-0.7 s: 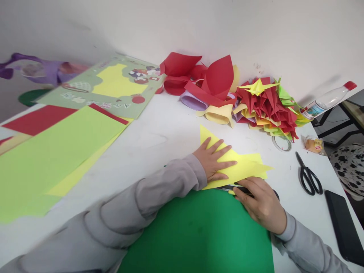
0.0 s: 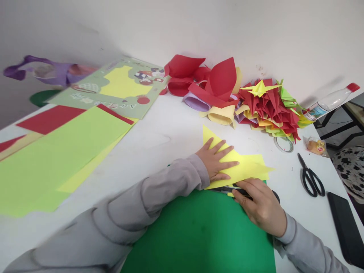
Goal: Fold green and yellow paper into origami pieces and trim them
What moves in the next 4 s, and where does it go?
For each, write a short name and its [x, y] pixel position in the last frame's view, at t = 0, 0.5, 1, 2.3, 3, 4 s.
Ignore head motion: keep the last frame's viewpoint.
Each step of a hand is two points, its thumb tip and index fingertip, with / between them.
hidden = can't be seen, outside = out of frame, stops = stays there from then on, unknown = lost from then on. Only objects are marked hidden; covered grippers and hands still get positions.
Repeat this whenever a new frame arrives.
black and yellow utility knife: [237, 191] [232, 198] [266, 162] [234, 200] [284, 160] [307, 190]
folded yellow paper triangle: [235, 165] [234, 165] [232, 170] [232, 157] [269, 195] [278, 170]
yellow paper offcut strip: hidden hidden hidden [242, 177] hidden [234, 171]
right hand: [236, 198]/[232, 196] [241, 205]/[234, 199] [270, 170]/[267, 164] [239, 206]/[234, 202] [284, 165]/[280, 160] [291, 166]/[287, 154]

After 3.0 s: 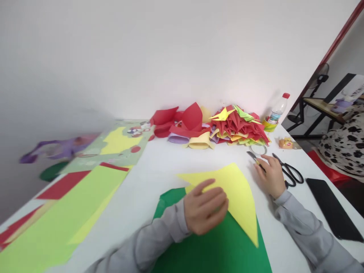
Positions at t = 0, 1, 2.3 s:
black and yellow utility knife: [259, 162] [283, 180] [283, 180]
folded yellow paper triangle: [233, 191] [253, 171] [249, 170]
left hand: [222, 203]/[225, 206] [211, 189]/[204, 176] unknown

